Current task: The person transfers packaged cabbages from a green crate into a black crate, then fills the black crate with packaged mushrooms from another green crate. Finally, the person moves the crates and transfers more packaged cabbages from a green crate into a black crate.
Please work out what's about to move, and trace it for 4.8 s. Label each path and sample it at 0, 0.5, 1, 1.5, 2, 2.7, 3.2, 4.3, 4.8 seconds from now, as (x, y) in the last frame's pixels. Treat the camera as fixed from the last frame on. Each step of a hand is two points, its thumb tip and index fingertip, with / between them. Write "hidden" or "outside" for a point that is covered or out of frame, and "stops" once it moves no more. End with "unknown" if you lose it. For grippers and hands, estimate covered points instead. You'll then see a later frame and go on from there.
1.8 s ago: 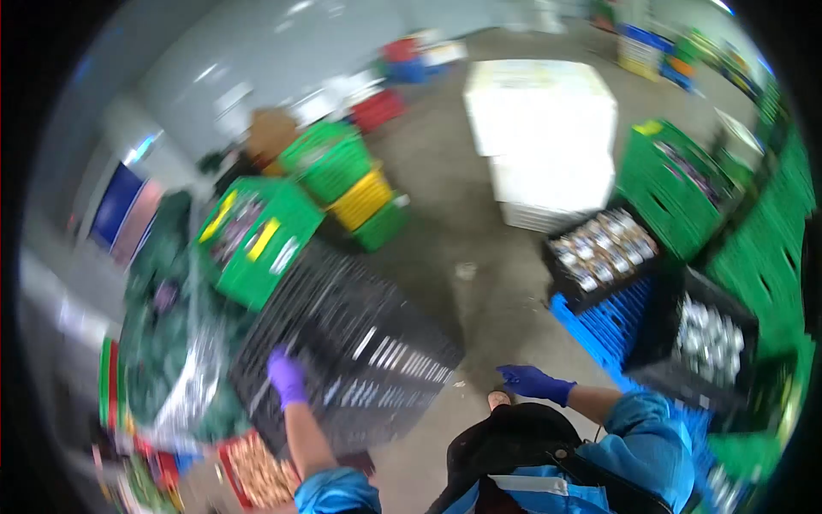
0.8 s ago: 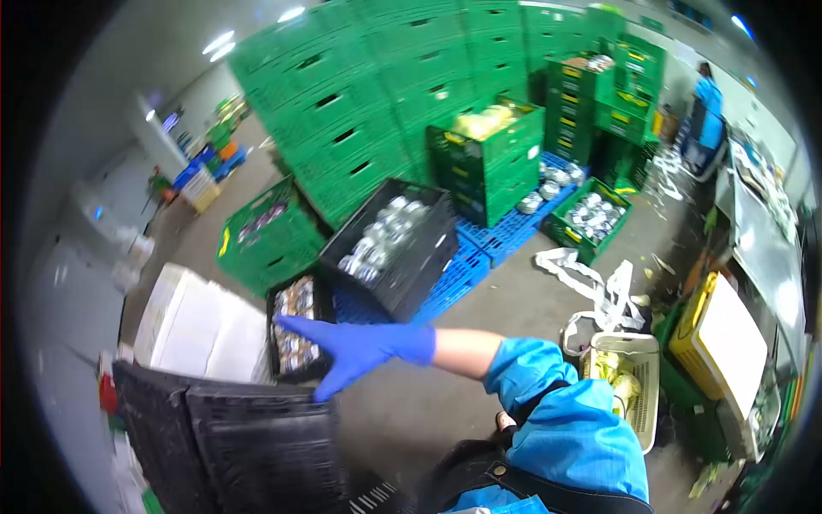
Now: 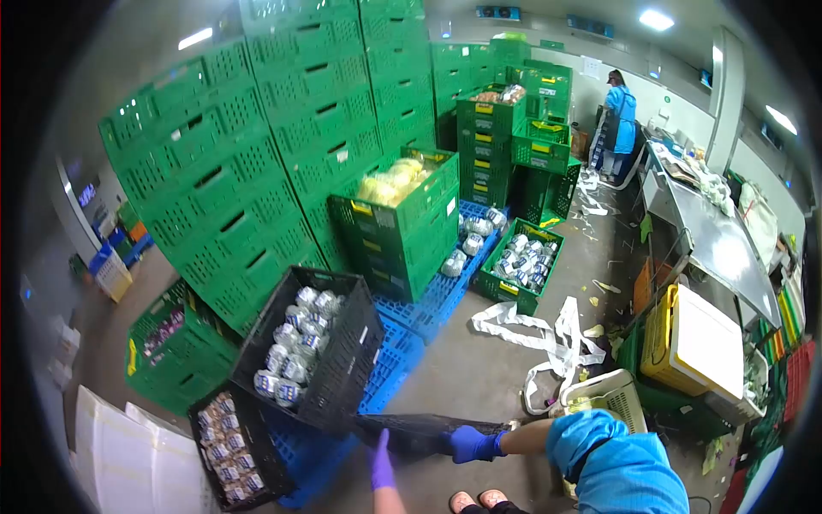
black folding plastic crate: (424, 434) (476, 425) (467, 421) (469, 421) (468, 414) (468, 425) (479, 432) (458, 385) (491, 241)
left hand: (387, 437)/(367, 445) (454, 441)/(430, 440) (416, 457)/(400, 447) (421, 457)/(403, 447) (420, 451)/(401, 452) (400, 478)/(421, 472) (412, 472)/(424, 469) (477, 414)/(469, 412) (419, 249)/(419, 265)
right hand: (455, 454)/(445, 442) (514, 432)/(525, 433) (527, 420)/(537, 404) (523, 418)/(544, 394) (487, 427)/(486, 415) (548, 430)/(518, 439) (556, 430)/(532, 440) (518, 381)/(509, 382) (592, 279)/(617, 271)

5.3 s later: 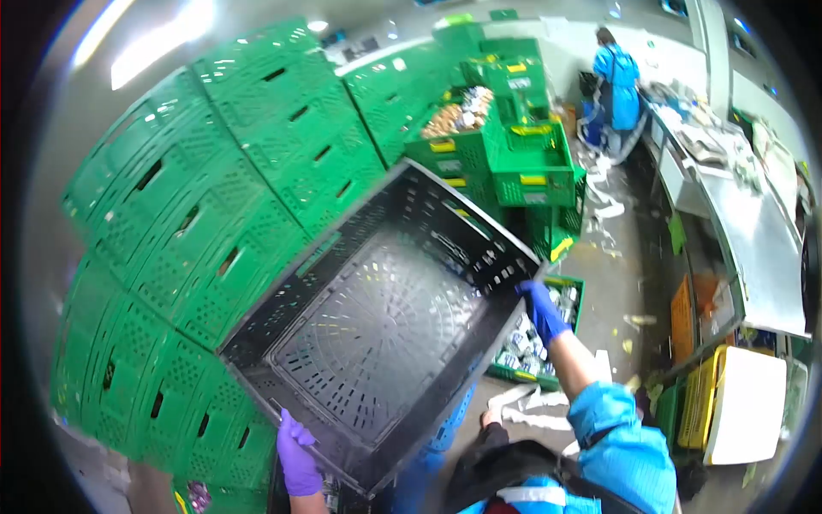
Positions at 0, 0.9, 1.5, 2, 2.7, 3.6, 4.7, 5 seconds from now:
black folding plastic crate: (379, 328) (527, 242) (609, 243) (635, 255) (653, 273) (638, 288) (639, 277) (634, 285)
left hand: (281, 411)/(290, 431) (496, 253)/(497, 261) (606, 275)/(599, 275) (636, 278)/(634, 276) (620, 268)/(609, 257) (617, 278)/(613, 272) (623, 263)/(621, 259) (611, 274)/(609, 267)
right hand: (518, 286)/(517, 288) (607, 264)/(604, 267) (661, 269)/(667, 271) (673, 247)/(663, 250) (683, 309)/(676, 307) (679, 317)/(673, 322) (689, 290)/(692, 299) (680, 308)/(678, 315)

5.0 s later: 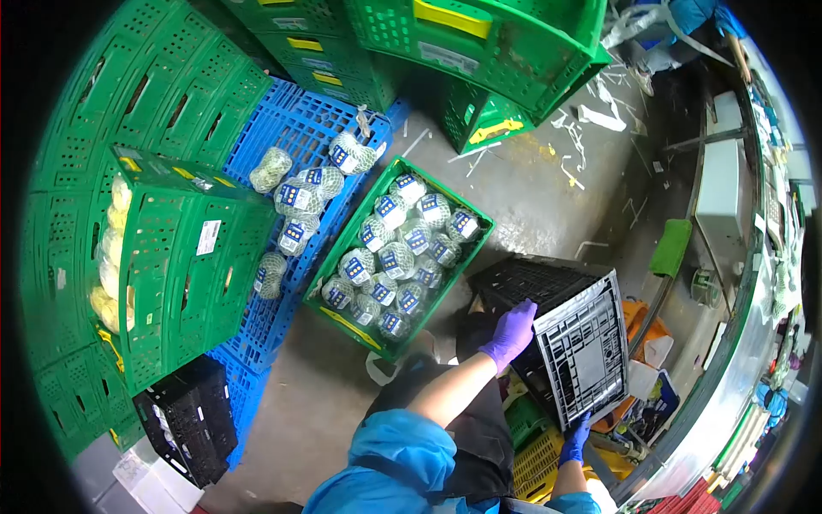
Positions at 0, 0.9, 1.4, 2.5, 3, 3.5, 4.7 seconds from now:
black folding plastic crate: (559, 337) (561, 338) (561, 339) (578, 355) (607, 378) (646, 408) outside
right hand: (589, 410)/(583, 403) (590, 407)/(578, 397) (589, 407)/(576, 397) (569, 404)/(574, 413) unknown

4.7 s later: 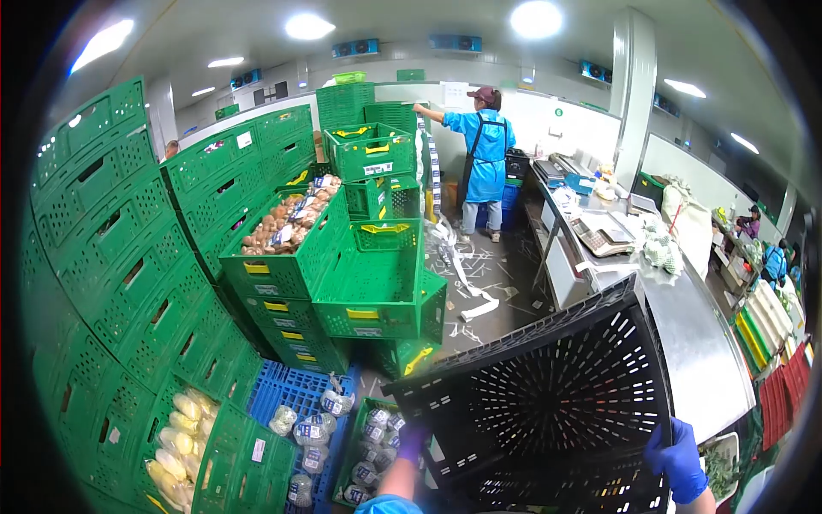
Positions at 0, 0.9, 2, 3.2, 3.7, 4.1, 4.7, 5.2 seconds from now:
black folding plastic crate: (539, 405) (535, 407) (535, 411) (386, 490) (391, 499) (394, 501) (390, 501) (405, 505)
left hand: (426, 424)/(425, 422) (418, 414)/(419, 413) (414, 387)/(409, 384) (323, 508)/(315, 508) (312, 510)/(303, 511) (318, 509)/(307, 509) (324, 507)/(308, 507) outside
right hand: (649, 453)/(656, 443) (649, 442)/(657, 429) (643, 444)/(648, 430) (479, 477)/(480, 473) (475, 472)/(474, 474) (474, 471)/(474, 472) (471, 468)/(473, 466) (476, 468)/(483, 461)

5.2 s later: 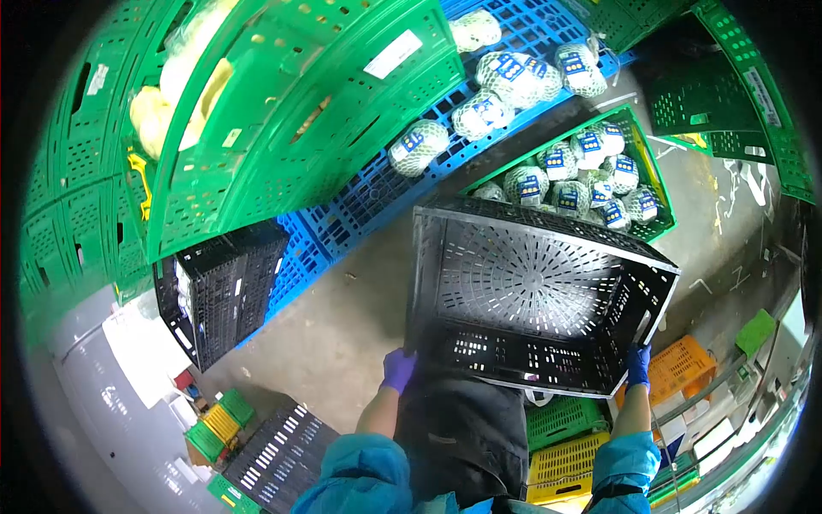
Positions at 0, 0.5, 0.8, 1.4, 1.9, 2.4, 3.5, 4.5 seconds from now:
black folding plastic crate: (537, 296) (534, 294) (519, 335) (310, 423) (309, 404) (328, 400) (356, 391) (340, 390)
left hand: (419, 353)/(409, 355) (412, 350)/(407, 351) (395, 364)/(394, 361) (327, 411)/(324, 403) (333, 448)/(330, 442) (314, 448)/(313, 441) (305, 430)/(304, 421) (284, 424)/(284, 417)
right hand: (632, 342)/(640, 342) (635, 335)/(632, 337) (658, 377)/(660, 365) (343, 491)/(343, 480) (333, 435)/(341, 434) (355, 438)/(362, 439) (365, 426)/(365, 424) (350, 428)/(355, 418)

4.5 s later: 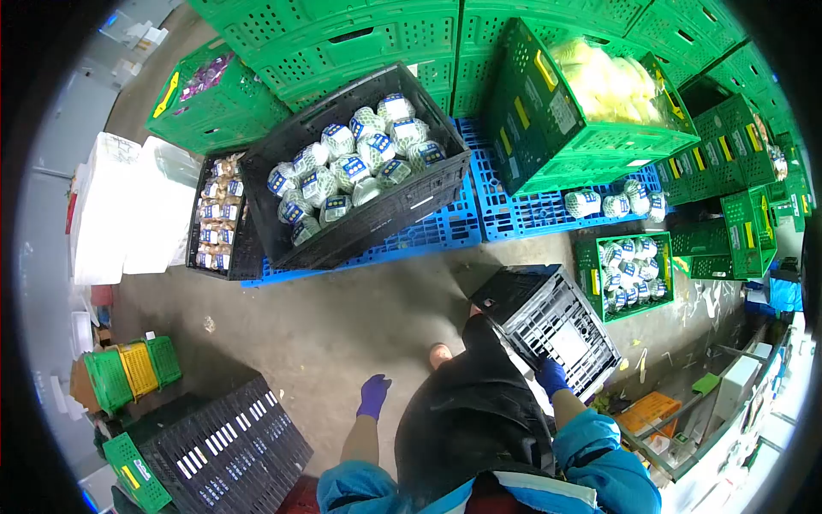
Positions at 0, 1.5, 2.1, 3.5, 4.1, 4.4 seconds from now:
black folding plastic crate: (546, 328) (657, 312) (725, 327) (775, 249) (777, 228) (777, 225)
left hand: (391, 382)/(383, 375) (556, 300)/(551, 296) (745, 268)/(742, 258) (797, 260)/(793, 257) (797, 228)/(799, 217) (786, 186)/(789, 171)
right hand: (537, 370)/(539, 362) (749, 428)/(744, 424) (756, 407)/(752, 412) (800, 250)/(798, 252) (797, 203)/(799, 193) (785, 179)/(789, 170)

